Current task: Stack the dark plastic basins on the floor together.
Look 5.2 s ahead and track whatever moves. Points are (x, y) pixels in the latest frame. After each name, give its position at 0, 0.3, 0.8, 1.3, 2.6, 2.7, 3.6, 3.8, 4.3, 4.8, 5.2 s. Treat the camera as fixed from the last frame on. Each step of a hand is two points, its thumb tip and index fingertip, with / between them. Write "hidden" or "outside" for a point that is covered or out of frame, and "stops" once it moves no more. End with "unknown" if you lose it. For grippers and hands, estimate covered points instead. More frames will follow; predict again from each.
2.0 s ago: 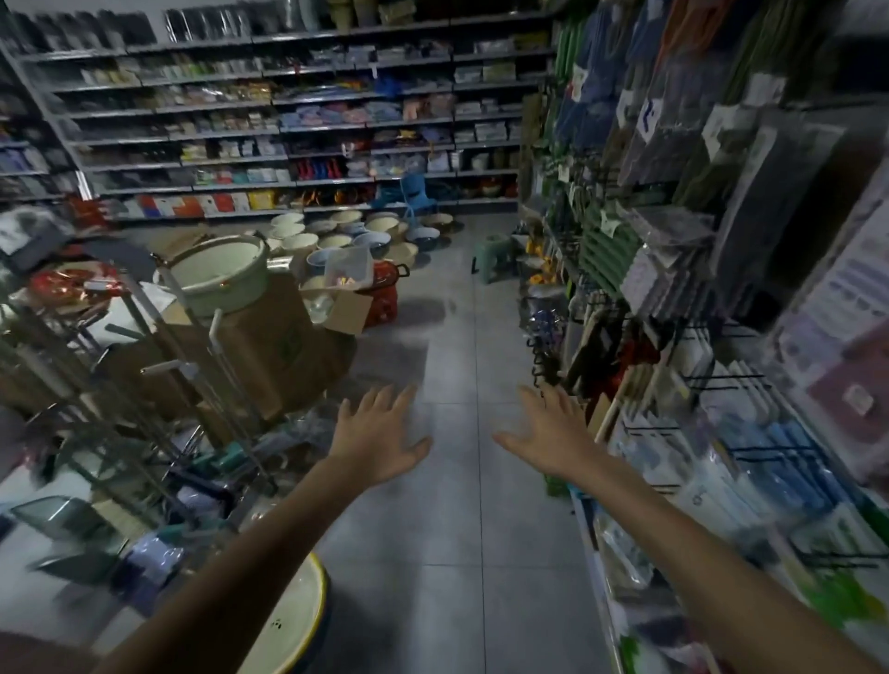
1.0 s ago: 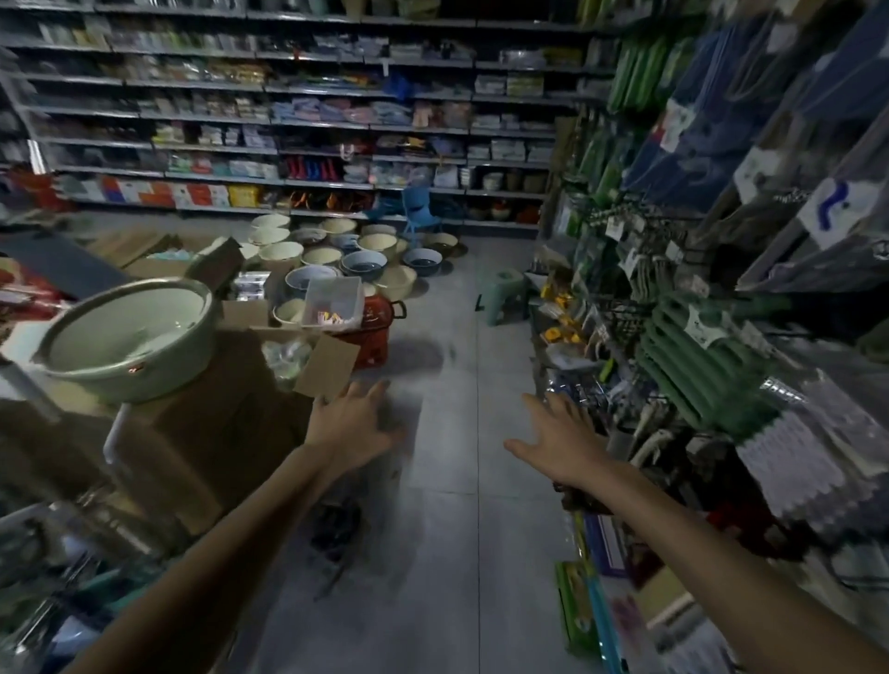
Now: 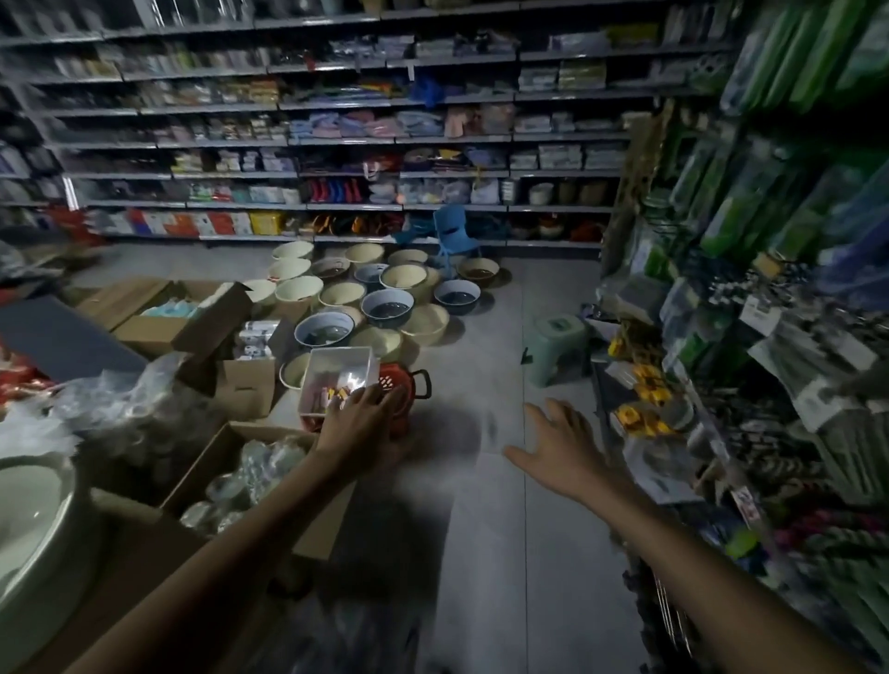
left hand: (417, 438)/(400, 386) (409, 350)/(393, 319) (422, 281)/(411, 260) (451, 234)/(436, 227) (432, 219)/(417, 228) (435, 219)/(419, 226) (433, 242)/(422, 249) (434, 256)/(424, 263) (435, 296)/(425, 301) (438, 302)/(430, 299) (437, 293)/(432, 288)
right hand: (503, 448)/(527, 407) (474, 347)/(493, 322) (474, 283)/(489, 265) (489, 242)/(498, 235) (460, 214)/(456, 211) (460, 214)/(456, 213) (446, 227)/(445, 229) (443, 247)/(443, 250) (443, 290)/(445, 290) (446, 300)/(442, 299) (448, 295)/(443, 288)

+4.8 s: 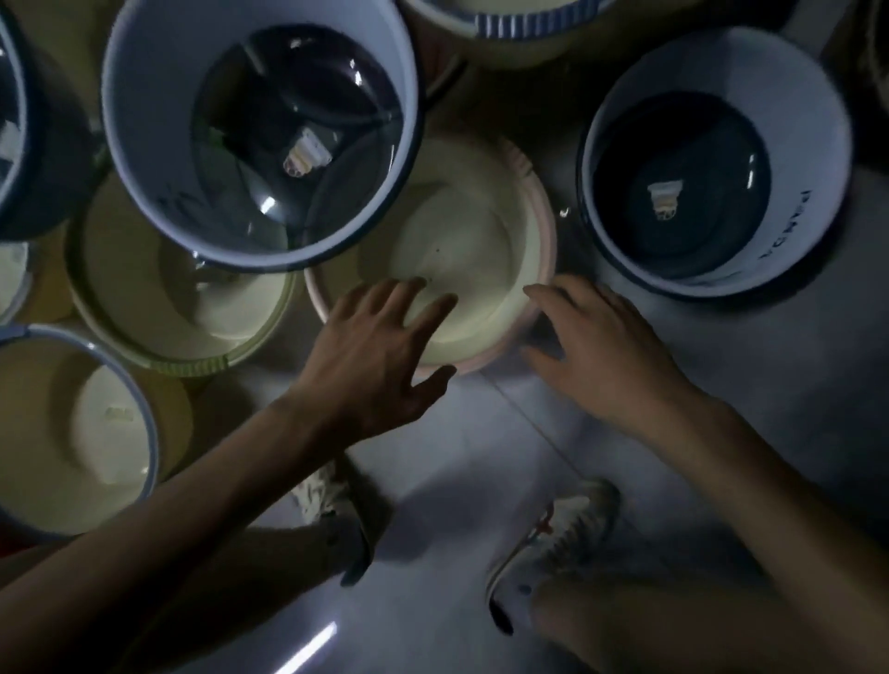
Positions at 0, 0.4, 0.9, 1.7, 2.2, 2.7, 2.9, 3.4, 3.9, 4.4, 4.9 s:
dark blue panda basin: (714, 164) (714, 164) (714, 164) (701, 210) (729, 252) (746, 338) (732, 409) stops
dark blue panda basin: (264, 118) (264, 118) (264, 118) (264, 118) (264, 118) (264, 118) (264, 118) (264, 118) (290, 135) (250, 137) outside
left hand: (455, 370)/(451, 286) (536, 246)/(545, 166) (568, 215)/(593, 140) (622, 191)/(653, 117) (634, 191)/(657, 125) (641, 247)/(665, 180) (669, 213)/(715, 122) (292, 62)/outside (162, 200)/(109, 144) (118, 198)/(48, 137) outside
right hand: (526, 352)/(533, 293) (601, 269)/(625, 190) (637, 265)/(681, 186) (725, 254)/(806, 238) (757, 316)/(774, 304) (741, 342)/(815, 341) (741, 287)/(867, 245) (463, 59)/outside (367, 156)/(357, 66) (368, 147)/(328, 80) outside

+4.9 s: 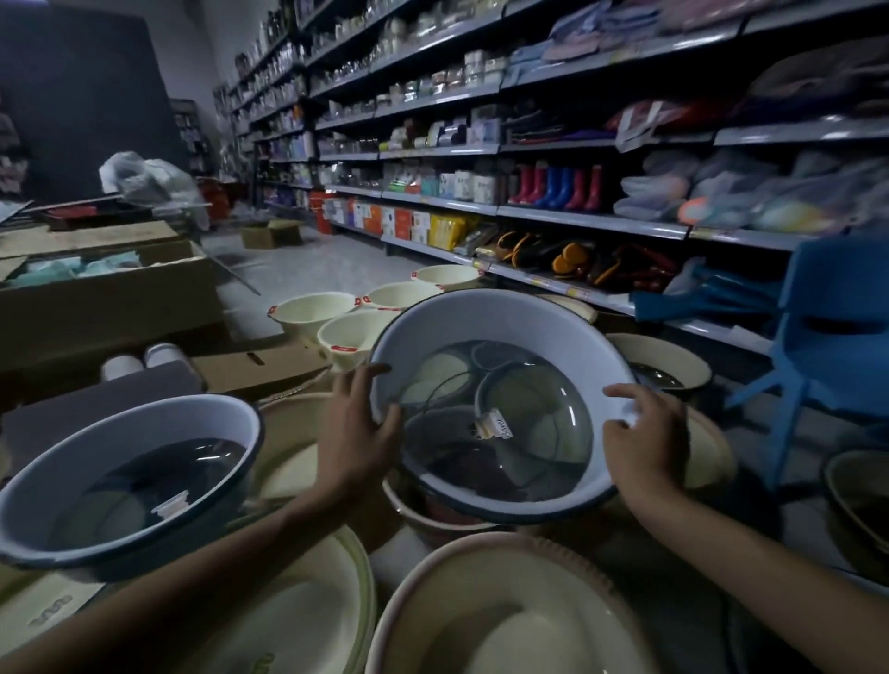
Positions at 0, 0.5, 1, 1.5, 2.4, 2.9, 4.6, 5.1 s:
dark blue panda basin: (501, 406) outside outside outside outside stops
dark blue panda basin: (128, 484) (128, 484) (128, 484) (128, 484) (128, 484) (128, 484) (118, 477) (218, 473)
left hand: (398, 402)/(390, 364) (755, 482)/(754, 448) (810, 607)/(815, 569) (756, 635)/(753, 588) (780, 657)/(762, 568) (501, 491)/(491, 428) (74, 549)/(76, 559) unknown
right hand: (618, 426)/(603, 393) outside outside outside outside (595, 470)/(589, 430) (213, 504)/(222, 496) (339, 461)/(340, 452)

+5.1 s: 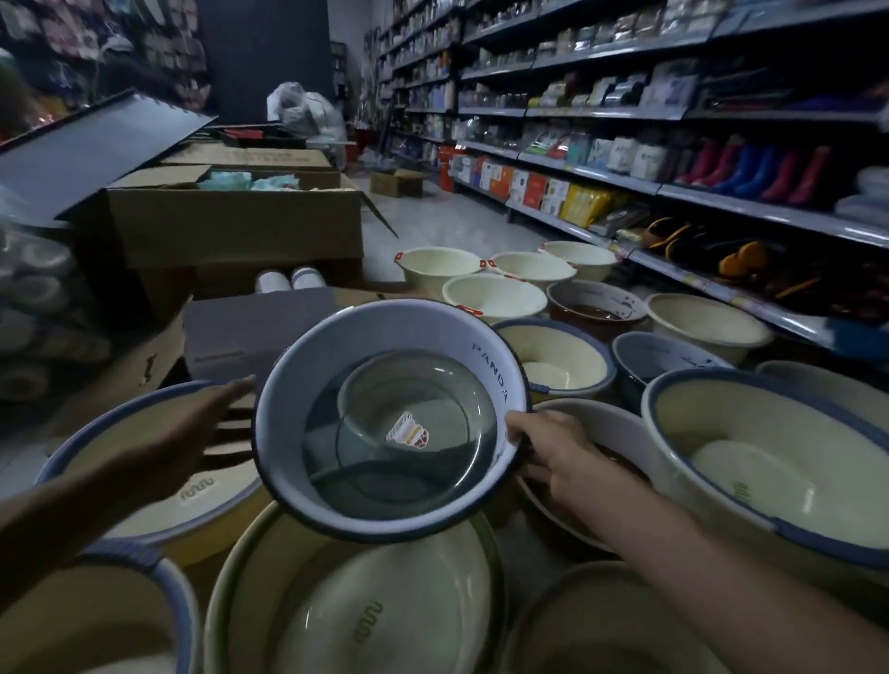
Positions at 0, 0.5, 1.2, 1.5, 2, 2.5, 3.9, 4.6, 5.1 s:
dark blue panda basin: (392, 418) (469, 458) (749, 387) outside outside outside outside stops
cream basin with blue rim: (778, 466) (778, 466) (778, 466) (778, 466) (778, 466) (778, 466) (761, 458) (537, 368) (517, 380)
right hand: (508, 439)/(504, 427) (610, 430)/(610, 413) outside outside unknown

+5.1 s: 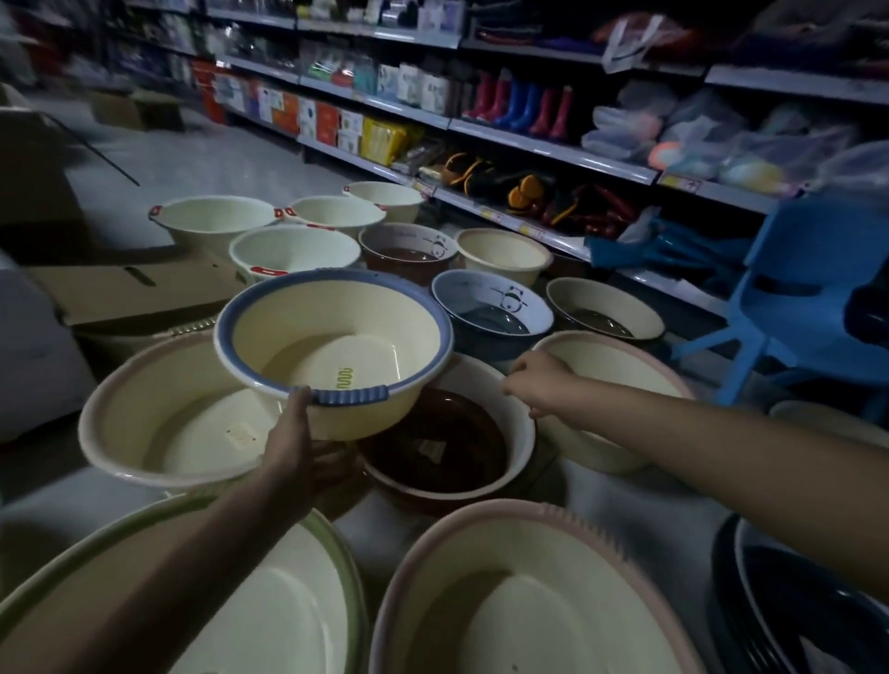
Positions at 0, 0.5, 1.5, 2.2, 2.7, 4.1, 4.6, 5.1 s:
dark blue panda basin: (490, 311) (490, 311) (511, 308) (531, 265) (500, 165) outside outside outside
left hand: (322, 388)/(335, 419) (504, 340)/(502, 346) (492, 322)/(492, 331) (512, 275)/(507, 284) (421, 164)/(420, 193) (874, 536)/(862, 548) (850, 622)/(823, 644) (828, 639)/(774, 563)
right hand: (504, 386)/(507, 387) (522, 352)/(522, 353) (507, 313)/(504, 328) (523, 289)/(519, 289) (533, 233)/(538, 236) outside outside outside

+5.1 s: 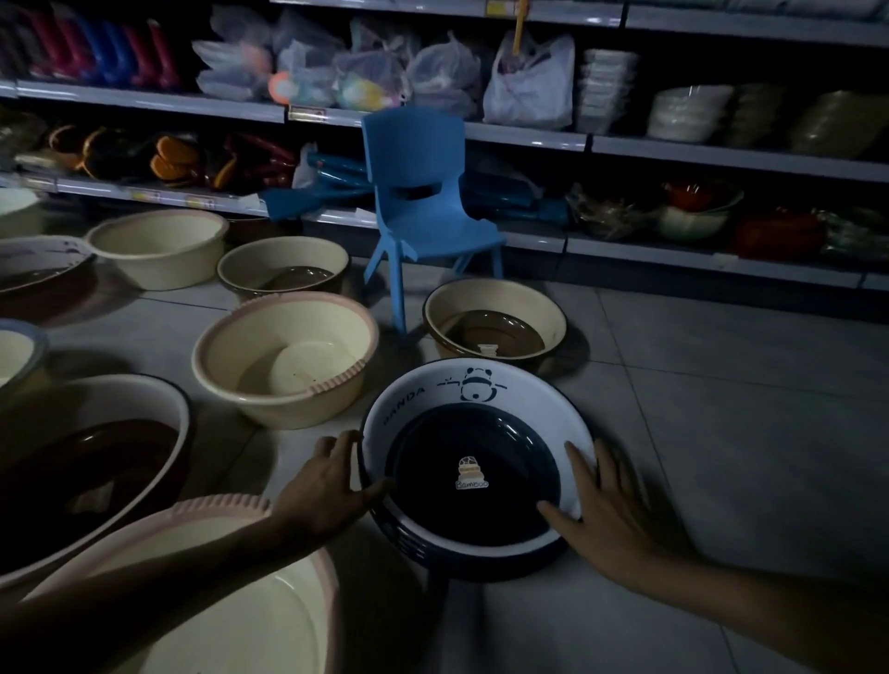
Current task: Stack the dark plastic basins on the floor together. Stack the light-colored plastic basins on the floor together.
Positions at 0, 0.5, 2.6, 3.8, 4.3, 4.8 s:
dark blue panda basin: (476, 463) (495, 469) hidden hidden hidden hidden
left hand: (394, 479)/(369, 439) (419, 491)/(399, 428) outside outside unknown
right hand: (539, 498)/(572, 434) (566, 516)/(559, 513) outside outside outside outside

